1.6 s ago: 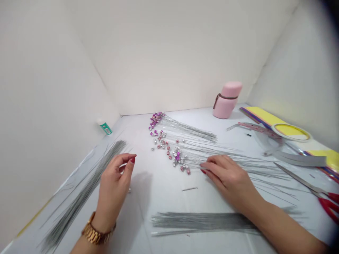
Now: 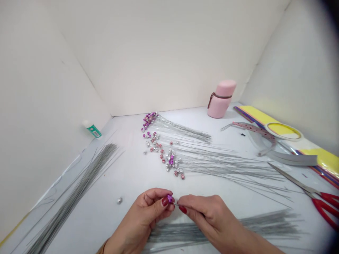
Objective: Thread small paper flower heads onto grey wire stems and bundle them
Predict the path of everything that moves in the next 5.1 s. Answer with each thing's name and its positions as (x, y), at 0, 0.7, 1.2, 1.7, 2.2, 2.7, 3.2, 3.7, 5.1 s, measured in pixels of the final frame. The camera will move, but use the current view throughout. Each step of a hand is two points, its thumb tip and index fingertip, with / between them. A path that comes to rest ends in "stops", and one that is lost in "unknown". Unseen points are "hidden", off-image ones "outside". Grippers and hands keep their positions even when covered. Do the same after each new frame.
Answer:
purple flower head: (170, 200) (171, 201) (173, 205) (173, 209) (174, 212) (172, 207) (157, 185) (158, 186) (175, 208)
left hand: (170, 199)/(171, 195) (174, 200)/(175, 200) (178, 205)/(177, 210) (177, 210)/(178, 215) (177, 213)/(177, 222) (175, 206)/(174, 212) (158, 185)/(159, 184) (160, 186)/(161, 185) (179, 210)/(178, 212)
right hand: (184, 206)/(180, 220) (185, 207)/(181, 220) (193, 215)/(184, 222) (188, 219)/(181, 228) (188, 221)/(181, 230) (188, 213)/(182, 219) (184, 205)/(181, 204) (187, 217)/(188, 225) (190, 215)/(187, 220)

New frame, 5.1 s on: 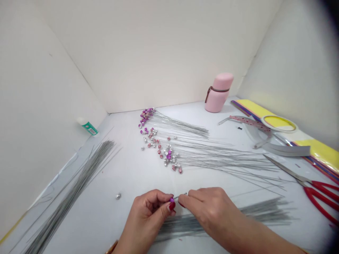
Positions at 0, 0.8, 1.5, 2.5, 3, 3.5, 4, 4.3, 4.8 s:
small metal nail: (182, 195) (182, 195) (182, 195) (179, 185) (175, 198) (175, 200) (174, 199) (174, 199) hidden
purple flower head: (172, 201) (176, 207) (173, 174) (175, 161) stops
silver flower head: (118, 195) (118, 195) (118, 195) (163, 195) (169, 195) (170, 198) (170, 197) (170, 197) (173, 201)
single grey wire stem: (233, 198) (229, 192) (233, 174) hidden hidden hidden hidden hidden hidden
left hand: (177, 203)/(176, 204) (181, 208)/(180, 214) (155, 183)/(157, 174) (164, 194)/(166, 187) (169, 194)/(171, 194) (172, 195)/(175, 196) (171, 195)/(174, 196) (173, 197)/(175, 197) (173, 202)/(177, 209)
right hand: (187, 207)/(184, 212) (192, 211)/(188, 220) (194, 176)/(188, 177) (184, 186)/(180, 186) (182, 199)/(177, 206) (182, 202)/(175, 210) (184, 203)/(179, 215) (185, 202)/(181, 210) (192, 209)/(184, 217)

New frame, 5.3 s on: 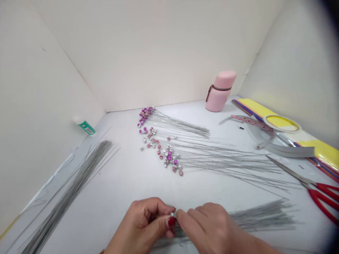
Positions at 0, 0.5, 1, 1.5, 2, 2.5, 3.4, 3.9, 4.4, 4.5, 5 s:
small metal nail: hidden hidden (178, 191) (178, 187) (178, 187) (178, 187) (178, 187) (178, 187) (178, 187) (178, 187) (164, 184)
silver flower head: (173, 214) (173, 219) (156, 186) (159, 189) (161, 188) (157, 186) (164, 198) (173, 210) hidden hidden hidden
single grey wire stem: hidden hidden hidden hidden hidden (227, 218) (233, 205) (233, 202) hidden hidden hidden
left hand: (174, 214)/(174, 229) (176, 219)/(176, 231) (158, 186)/(159, 185) (161, 188)/(163, 185) (162, 188)/(164, 186) (159, 186)/(161, 183) (168, 198)/(169, 195) (176, 211)/(178, 214) (151, 184)/(154, 175) (157, 188)/(160, 186) (156, 187)/(156, 184)
right hand: (185, 220)/(182, 233) (184, 222)/(182, 236) (186, 193)/(180, 195) (180, 241)/(185, 243) (184, 233)/(186, 237) (189, 217)/(186, 227) (195, 203)/(175, 195) (191, 213)/(186, 219) (204, 168)/(198, 169) (205, 165)/(197, 160) (205, 164)/(199, 158)

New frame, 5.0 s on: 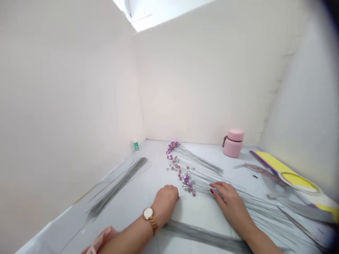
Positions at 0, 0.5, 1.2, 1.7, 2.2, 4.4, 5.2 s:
small metal nail: (181, 198) (147, 190) hidden hidden hidden hidden hidden
bunch of flowers on wire stems: (209, 186) (209, 186) (198, 173) (191, 168) (183, 163) (198, 143) (200, 139)
left hand: (175, 196)/(175, 196) (145, 191)/(146, 194) (190, 196)/(191, 195) (188, 168)/(191, 171) (191, 160)/(193, 161) (207, 147)/(204, 147) (209, 149)/(203, 148)
right hand: (214, 191)/(210, 186) (214, 193)/(210, 187) (196, 176)/(197, 176) (189, 159)/(189, 156) (191, 164)/(186, 165) (194, 165)/(190, 155) (224, 102)/(212, 100)

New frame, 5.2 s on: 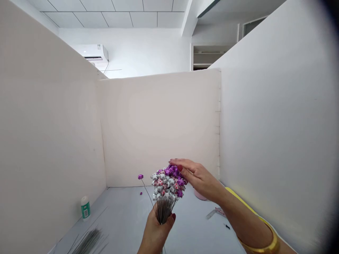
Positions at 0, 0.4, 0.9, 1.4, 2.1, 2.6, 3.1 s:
bunch of flowers on wire stems: (164, 208) (161, 207) (157, 207) (175, 210) (158, 211) (159, 218) (155, 231)
left hand: (176, 214)/(171, 213) (175, 211)/(169, 214) (168, 208)/(167, 209) (181, 220)/(168, 192) (167, 216)/(169, 204) (164, 221)/(164, 217) (161, 240)/(161, 227)
right hand: (181, 164)/(171, 158) (179, 167)/(172, 166) (158, 253)/(159, 206) (165, 228)/(159, 227) (167, 241)/(166, 239) (177, 242)/(175, 239) outside/(174, 253)

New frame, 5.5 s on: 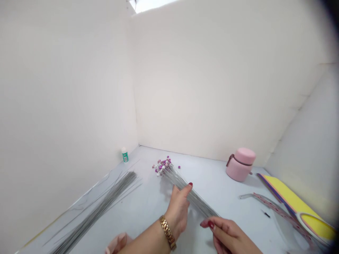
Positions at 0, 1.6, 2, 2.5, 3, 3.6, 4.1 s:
bunch of flowers on wire stems: (185, 189) (189, 197) (183, 191) (180, 190) (200, 199) (202, 200) (206, 199)
small purple flower sprig: hidden hidden hidden hidden (173, 186) (173, 186) (160, 180)
left hand: (191, 186)/(186, 180) (188, 195)/(187, 194) (191, 194)/(191, 192) (187, 192)/(188, 183) (192, 212)/(187, 208) (191, 203)/(187, 193) (162, 182)/(164, 180)
right hand: (207, 222)/(202, 230) (199, 211)/(194, 203) (194, 218)/(191, 201) (194, 211)/(191, 215) (210, 217)/(209, 217) (211, 217)/(214, 220) (208, 214)/(214, 221)

